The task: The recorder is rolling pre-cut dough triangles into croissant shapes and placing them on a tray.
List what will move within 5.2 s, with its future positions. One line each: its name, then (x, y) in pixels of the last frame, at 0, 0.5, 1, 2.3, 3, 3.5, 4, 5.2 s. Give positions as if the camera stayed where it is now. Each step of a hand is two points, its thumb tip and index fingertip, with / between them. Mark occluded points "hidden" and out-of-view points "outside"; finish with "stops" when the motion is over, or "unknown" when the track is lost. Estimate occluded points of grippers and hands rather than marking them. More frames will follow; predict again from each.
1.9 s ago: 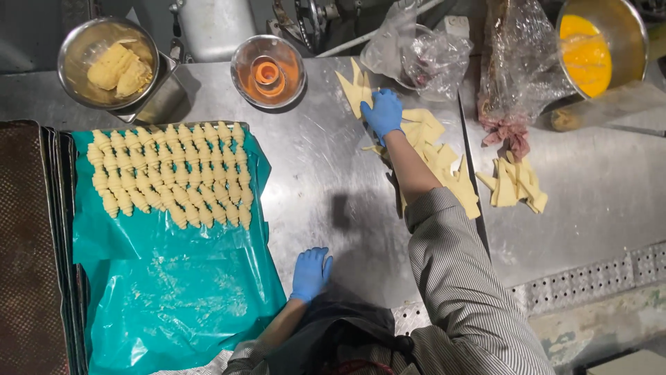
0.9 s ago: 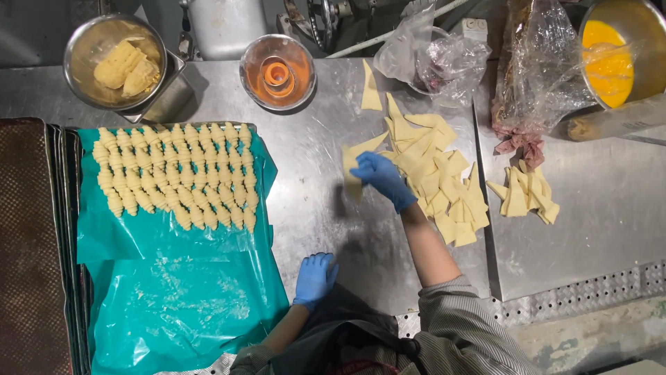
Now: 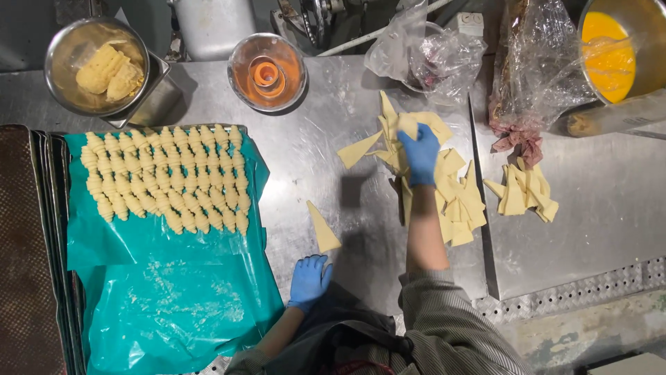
dough triangle rolled into a croissant: (324, 230) (324, 230) (324, 230) (349, 281) (347, 263) (336, 265) (334, 256) (341, 253)
flat dough triangle: (357, 151) (345, 165) (448, 197) (464, 214) stops
flat dough triangle: (407, 125) (421, 140) hidden hidden hidden hidden hidden hidden
left hand: (331, 268)/(326, 257) (326, 267)/(321, 257) (332, 252)/(314, 247) (353, 299)/(354, 303) (347, 293)/(350, 300) (343, 286)/(343, 298) (336, 283)/(341, 297) (317, 280)/(317, 276)
right hand: (402, 134)/(415, 123) (346, 162)/(338, 151) (440, 203)/(469, 205) (347, 265)/(341, 256) (350, 213)/(345, 212) (329, 213)/(326, 202) (359, 264)/(359, 253) (347, 285)/(350, 276)

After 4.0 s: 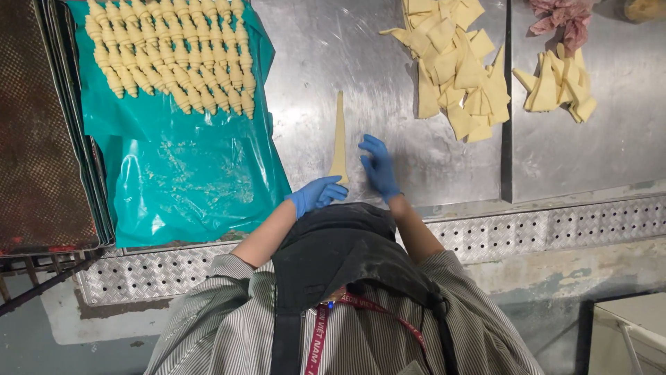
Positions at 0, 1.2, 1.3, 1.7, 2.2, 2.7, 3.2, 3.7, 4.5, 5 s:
dough triangle rolled into a croissant: (339, 149) (344, 140) (344, 140) (344, 140) (331, 124) (328, 122) (331, 123) (328, 133) (340, 113) (395, 154)
left hand: (341, 177)/(345, 193) (316, 162)/(317, 157) (285, 142)/(271, 131) (289, 137)/(286, 125) (322, 162)/(324, 156) (319, 155)/(319, 148) (322, 151)/(320, 147) (325, 177)/(332, 161) (344, 125)/(334, 115) (390, 156)/(388, 135)
right hand: (363, 154)/(362, 141) (350, 175)/(352, 165) (350, 175)/(353, 163) (348, 170)/(350, 159) (335, 158)/(336, 152) (331, 159)/(334, 154) (331, 156)/(337, 152) (336, 147)/(336, 145) (367, 111)/(362, 99) (403, 154)/(400, 156)

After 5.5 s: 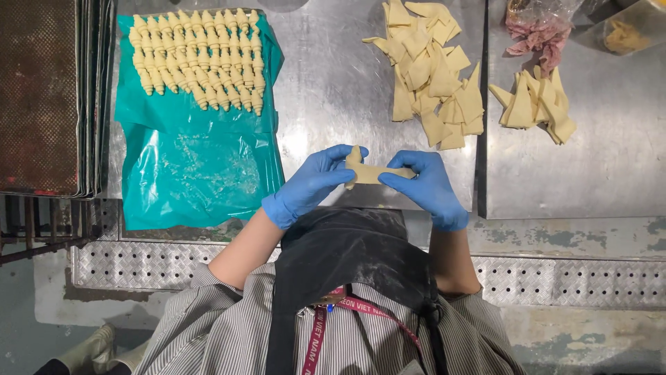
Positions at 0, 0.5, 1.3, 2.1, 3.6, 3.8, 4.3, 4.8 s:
dough triangle rolled into a croissant: (361, 171) (373, 173) (372, 159) (319, 148) (204, 114) (194, 107) stops
dough triangle rolled into a croissant: hidden hidden hidden hidden hidden hidden (413, 66) (385, 100)
left hand: (351, 174)/(362, 153) (364, 174)/(376, 151) (374, 172)/(380, 146) (321, 160)/(322, 134) (211, 119)/(201, 119) (207, 114)/(186, 112) (286, 172)/(277, 160) (348, 134)/(366, 140)
right hand: (383, 178)/(389, 179) (384, 178)/(392, 177) (386, 166)/(387, 163) (344, 158)/(339, 152) (300, 148)/(314, 160) (347, 142)/(353, 144) (406, 77)/(413, 54) (383, 129)/(380, 118)

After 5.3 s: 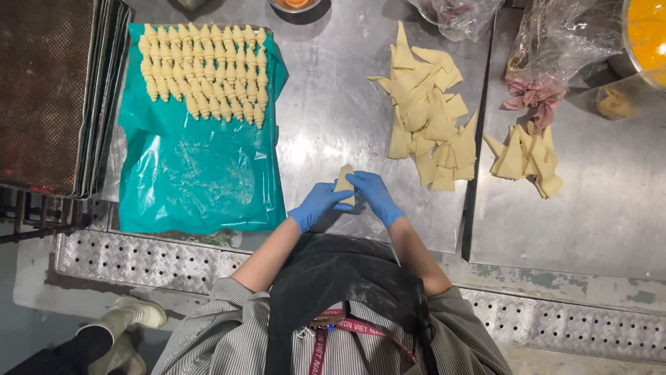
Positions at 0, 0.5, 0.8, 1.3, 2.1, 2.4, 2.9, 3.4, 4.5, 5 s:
dough triangle rolled into a croissant: (346, 184) (337, 176) (335, 175) (333, 177) (330, 161) (329, 165) (330, 163) (330, 158) (331, 159) (337, 163)
left hand: (349, 193)/(353, 191) (339, 200)/(348, 199) (340, 200)/(346, 207) (338, 198)/(344, 215) (330, 188)/(325, 178) (320, 196)/(319, 191) (323, 187)/(324, 185) (326, 184)/(324, 180) (338, 173)/(341, 159) (337, 162)/(342, 153)
right hand: (352, 176)/(347, 180) (332, 139)/(330, 141) (328, 129)/(327, 132) (325, 125)/(327, 110) (330, 190)/(334, 185) (336, 194)/(339, 185) (335, 189)/(338, 185) (332, 179)/(337, 176) (362, 147)/(351, 143) (356, 168)/(357, 177)

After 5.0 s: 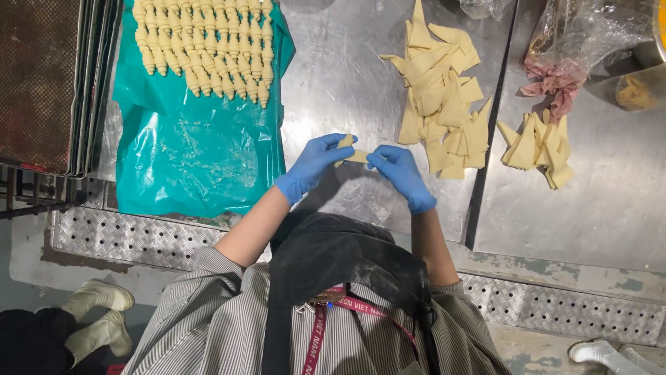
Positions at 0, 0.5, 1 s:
dough triangle rolled into a croissant: (350, 152) (367, 164) (361, 164)
left hand: (350, 152)/(354, 141) (360, 162)/(371, 150) (357, 168)/(363, 153)
right hand: (370, 159)/(370, 168) (384, 171)/(385, 172) (372, 175)/(371, 174)

